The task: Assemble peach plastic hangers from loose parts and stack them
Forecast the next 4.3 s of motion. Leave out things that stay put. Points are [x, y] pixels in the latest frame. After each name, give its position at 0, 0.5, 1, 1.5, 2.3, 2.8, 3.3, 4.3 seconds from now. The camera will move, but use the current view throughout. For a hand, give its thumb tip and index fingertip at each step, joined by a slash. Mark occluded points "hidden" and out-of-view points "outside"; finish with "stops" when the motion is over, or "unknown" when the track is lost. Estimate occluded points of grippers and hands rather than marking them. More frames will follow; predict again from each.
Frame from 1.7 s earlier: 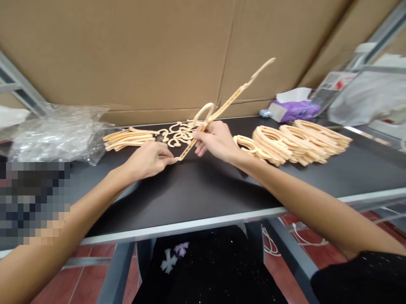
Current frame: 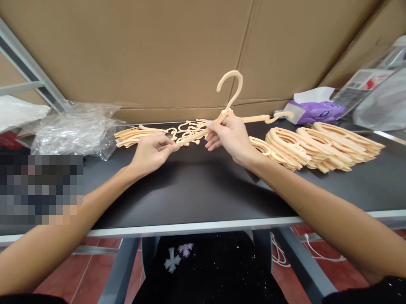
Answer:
peach folding plastic hanger: [226, 113] [211, 91] [215, 103] [220, 96] [198, 115] [192, 136] [193, 148] [192, 167]
left hand: [177, 145]/[175, 150] [165, 133]/[164, 137] [168, 137]/[167, 140] [178, 146]/[173, 149] [179, 146]/[173, 141] [168, 131]/[163, 134] [181, 146]/[179, 141] [192, 182]/[194, 152]
right hand: [205, 125]/[207, 128] [243, 90]/[234, 103] [240, 101]/[241, 106] [246, 98]/[248, 104] [227, 110]/[231, 116] [218, 119]/[220, 126] [201, 136]/[202, 142] [195, 152]/[194, 155]

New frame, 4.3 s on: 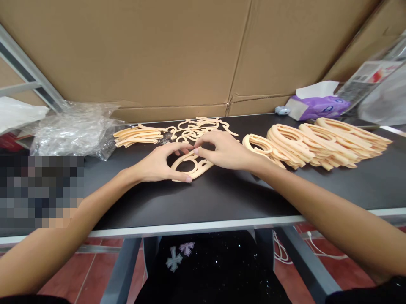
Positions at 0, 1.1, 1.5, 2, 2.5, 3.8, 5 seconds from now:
peach folding plastic hanger: [192, 165] [250, 143] [261, 147] [251, 147] [261, 148] stops
peach plastic hanger arm: hidden hidden hidden hidden [145, 137] [162, 156] [180, 153]
left hand: [192, 181]/[193, 150] [186, 159]/[187, 142] [186, 161]/[187, 145] [159, 140]/[165, 134] [144, 145]/[152, 140] [173, 156]/[173, 154] [176, 150]/[170, 154]
right hand: [195, 151]/[194, 153] [245, 153]/[248, 136] [262, 151]/[272, 142] [236, 146]/[239, 141] [190, 152]/[194, 155] [195, 151]/[196, 153] [196, 139]/[190, 146]

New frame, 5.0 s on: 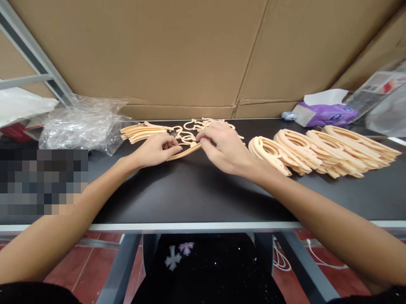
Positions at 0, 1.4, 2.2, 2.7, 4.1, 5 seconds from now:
peach plastic hanger hook: hidden [167, 142] [165, 134] [163, 140] [186, 126] [182, 141]
peach plastic hanger arm: [187, 152] [187, 157] [195, 149] [203, 143] [211, 149] [215, 138]
left hand: [182, 148]/[175, 153] [176, 133]/[172, 123] [178, 142]/[177, 133] [172, 151]/[168, 149] [190, 147]/[190, 148] [187, 153]/[185, 155]
right hand: [203, 138]/[197, 145] [204, 152]/[199, 153] [198, 141]/[198, 146] [196, 140]/[206, 137] [186, 149]/[193, 155] [205, 121]/[218, 140]

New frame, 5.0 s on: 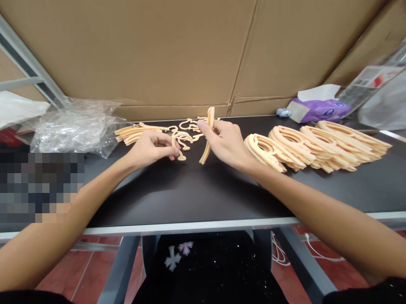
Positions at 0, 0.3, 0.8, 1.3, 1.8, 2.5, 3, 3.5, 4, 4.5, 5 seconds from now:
peach plastic hanger hook: [177, 141] [181, 147] [180, 148] [179, 145] [179, 144] [181, 145] [181, 145] [181, 144] [173, 133] [167, 100] [158, 113]
peach plastic hanger arm: [209, 137] [202, 139] [201, 140] [199, 140] [198, 140] [201, 142] [199, 143] [199, 142] [204, 138] [209, 127] [194, 133]
left hand: [182, 153]/[180, 155] [183, 155]/[181, 157] [183, 156]/[184, 156] [182, 152]/[182, 152] [182, 152]/[179, 155] [183, 152]/[182, 155] [183, 152]/[181, 156] [182, 150]/[180, 154] [181, 146]/[178, 150] [178, 140]/[177, 130] [180, 141]/[182, 132]
right hand: [199, 121]/[213, 139] [191, 128]/[206, 146] [192, 135]/[198, 147] [194, 145]/[191, 149] [194, 143]/[190, 146] [198, 144]/[196, 151] [197, 144]/[194, 151] [197, 143]/[197, 151] [200, 136]/[200, 138] [208, 123]/[207, 120] [197, 127]/[195, 130]

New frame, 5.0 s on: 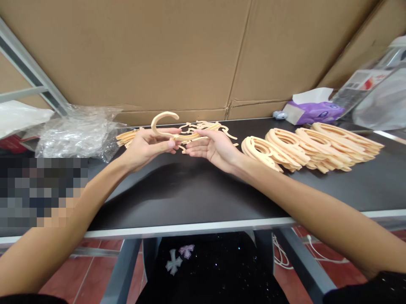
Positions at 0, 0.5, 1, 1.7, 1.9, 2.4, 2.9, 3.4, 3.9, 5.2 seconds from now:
peach plastic hanger hook: [158, 119] [148, 93] [161, 109] [152, 121] [154, 122] [154, 123] [153, 121] [167, 130] [176, 131] [179, 149]
peach plastic hanger arm: [192, 137] [181, 123] [144, 134] [122, 152] [116, 154] [116, 153] [114, 152] [127, 157] [139, 156] [134, 162]
peach plastic hanger arm: hidden hidden hidden hidden [153, 140] [154, 141] [151, 143] [164, 158] [186, 151] [208, 140]
left hand: [179, 145]/[181, 137] [170, 132]/[167, 123] [162, 131]/[158, 129] [158, 134]/[158, 133] [157, 144]/[157, 139] [155, 145]/[155, 140] [154, 145]/[153, 141] [171, 151]/[170, 152] [183, 154]/[182, 153] [180, 155]/[179, 157]
right hand: [196, 131]/[193, 134] [194, 125]/[191, 141] [187, 140]/[189, 148] [185, 144]/[187, 152] [184, 145]/[186, 153] [185, 148]/[186, 155] [185, 149]/[185, 155] [182, 153]/[182, 153] [179, 152]/[180, 151] [192, 147]/[194, 147]

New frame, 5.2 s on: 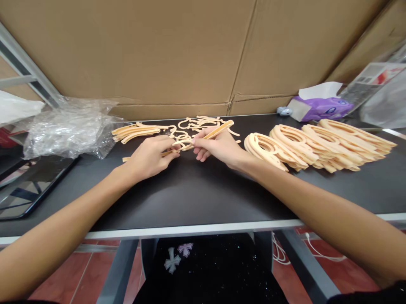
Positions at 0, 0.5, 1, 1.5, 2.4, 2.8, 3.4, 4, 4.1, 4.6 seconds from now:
peach plastic hanger hook: [178, 145] [174, 131] [176, 154] [178, 157] [182, 161] [180, 157] [172, 150] [167, 110] [166, 91] [142, 75]
peach plastic hanger arm: [130, 159] hidden hidden hidden [153, 141] hidden hidden hidden hidden hidden
peach plastic hanger arm: [209, 136] [212, 132] [212, 137] [211, 140] [205, 150] [207, 144] [210, 139] [211, 129] [205, 127] [183, 110]
left hand: [179, 152]/[178, 154] [178, 144]/[174, 144] [173, 146]/[176, 148] [174, 148]/[178, 152] [176, 153]/[176, 158] [172, 150]/[177, 154] [176, 147]/[177, 150] [178, 140]/[177, 146] [172, 133]/[173, 139] [153, 121]/[160, 123]
right hand: [192, 143]/[194, 143] [192, 138]/[195, 139] [191, 140]/[192, 143] [191, 140]/[189, 144] [193, 147]/[187, 152] [193, 144]/[191, 149] [189, 144]/[191, 146] [191, 126]/[193, 134] [190, 123]/[192, 132] [187, 152]/[179, 151]

